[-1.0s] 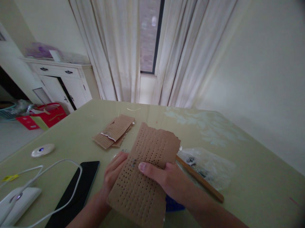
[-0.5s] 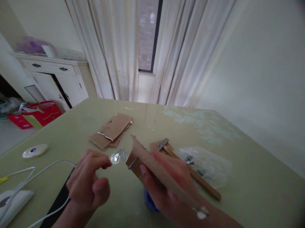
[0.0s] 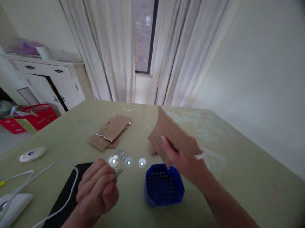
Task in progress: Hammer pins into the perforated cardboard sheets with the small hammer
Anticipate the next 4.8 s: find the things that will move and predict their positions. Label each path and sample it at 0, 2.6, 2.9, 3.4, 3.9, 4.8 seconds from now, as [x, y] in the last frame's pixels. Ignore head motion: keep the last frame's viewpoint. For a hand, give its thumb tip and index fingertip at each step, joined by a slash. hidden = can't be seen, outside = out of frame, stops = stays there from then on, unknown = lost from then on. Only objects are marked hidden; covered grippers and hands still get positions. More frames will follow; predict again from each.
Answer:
large perforated cardboard sheet: [172, 138] [178, 160] [182, 160] [185, 160] stops
black smartphone: [67, 193] [67, 193] [79, 185] [74, 189] [76, 188] [81, 185]
left hand: [117, 172]/[113, 186] [113, 195]/[110, 178] [92, 181]/[73, 174] [85, 184]/[65, 180] [84, 185]/[71, 176] [90, 182]/[75, 173]
right hand: [163, 141]/[163, 145] [180, 160]/[173, 152] [179, 160]/[174, 156] [182, 159]/[177, 155] stops

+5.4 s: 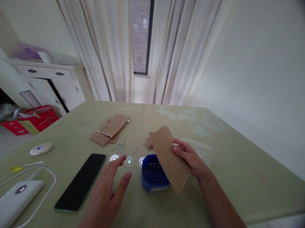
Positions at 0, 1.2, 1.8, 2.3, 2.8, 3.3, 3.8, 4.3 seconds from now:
large perforated cardboard sheet: [171, 158] [168, 174] stops
left hand: [126, 173]/[124, 158] [150, 153]/[151, 150] [150, 153]/[150, 150] [149, 153]/[150, 150] [120, 142]/[119, 142] [116, 144]/[115, 147] [116, 145]/[116, 144] [115, 145]/[116, 146]
right hand: [173, 149]/[169, 144] [171, 158]/[166, 145] [169, 157]/[167, 152] [172, 150]/[169, 150] [179, 139]/[176, 143] [181, 136]/[176, 145] [175, 147]/[176, 151] [176, 144]/[176, 149]

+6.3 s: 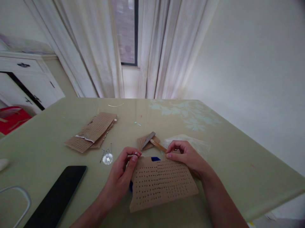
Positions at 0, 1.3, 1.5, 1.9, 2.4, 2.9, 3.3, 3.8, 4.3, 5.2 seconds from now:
small wooden-handled hammer: [163, 149] [163, 149] [163, 149] [163, 149] [164, 148] [176, 136] [168, 144] [167, 147] [164, 154] [168, 153]
thin metal pin: [137, 156] [137, 155] [138, 155] [138, 154] [139, 155] [140, 154] [140, 155] [142, 156] stops
left hand: [135, 155]/[139, 157] [135, 155]/[137, 157] [136, 155]/[138, 158] [137, 155]/[139, 160] [137, 155]/[140, 160] [138, 155]/[141, 158] [139, 155]/[141, 158] [140, 156]/[143, 161] [140, 157]/[142, 160] [142, 160]/[144, 161]
right hand: [165, 156]/[168, 155] [165, 156]/[168, 155] [167, 150]/[169, 154] [172, 140]/[170, 148] [163, 151]/[163, 150] [177, 138]/[179, 141] [170, 145]/[175, 153] [167, 149]/[172, 158] [166, 154]/[171, 162] [168, 154]/[173, 162]

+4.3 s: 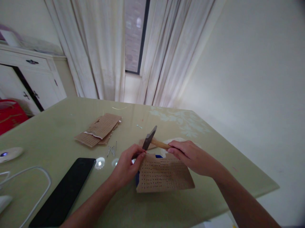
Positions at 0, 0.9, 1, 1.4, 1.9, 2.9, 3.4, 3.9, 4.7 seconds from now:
small wooden-handled hammer: [167, 148] [170, 146] [170, 147] [172, 144] [167, 148] [165, 153] [170, 143] [167, 146] [174, 143]
left hand: [144, 153]/[146, 155] [146, 155]/[148, 157] [146, 155]/[147, 156] [148, 163]/[148, 155] [149, 164]/[148, 157] [148, 163]/[148, 151] [147, 163]/[148, 153] [142, 152]/[141, 151] [105, 148]/[104, 154]
right hand: [168, 148]/[170, 156] [170, 148]/[172, 156] [171, 148]/[173, 155] [174, 145]/[178, 154] [169, 149]/[171, 157] [167, 154]/[169, 162] [168, 144]/[166, 145] [163, 147]/[161, 145] [171, 144]/[170, 139]

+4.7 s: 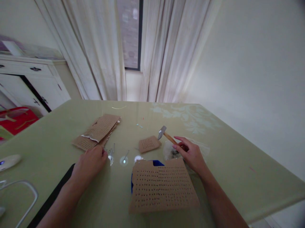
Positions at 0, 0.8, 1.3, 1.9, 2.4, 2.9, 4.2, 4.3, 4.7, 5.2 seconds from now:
small wooden-handled hammer: [175, 144] [177, 144] [176, 144] [178, 144] [173, 151] [173, 150] [171, 158] [167, 161] [182, 138] [180, 140]
left hand: [103, 151]/[102, 158] [140, 156]/[141, 158] [140, 156]/[141, 158] [140, 158]/[142, 162] [141, 159]/[144, 162] [142, 159]/[144, 164] [146, 165]/[144, 162] [147, 165]/[145, 163] [120, 144]/[122, 144] [113, 150]/[110, 157]
right hand: [173, 145]/[173, 138] [175, 144]/[174, 138] [174, 145]/[173, 139] [175, 144]/[174, 142] [176, 153]/[179, 161] [173, 154]/[176, 163] [171, 161]/[171, 166] [170, 164]/[171, 170] [182, 139]/[180, 146] [180, 141]/[182, 151]

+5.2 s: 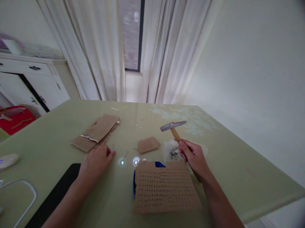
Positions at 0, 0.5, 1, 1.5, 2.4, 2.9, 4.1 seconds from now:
thin metal pin: hidden hidden hidden [131, 144] [146, 158] stops
left hand: [112, 151]/[109, 157] [107, 154]/[107, 156] [108, 155]/[109, 158] [129, 145]/[130, 144] [143, 157]/[145, 160] stops

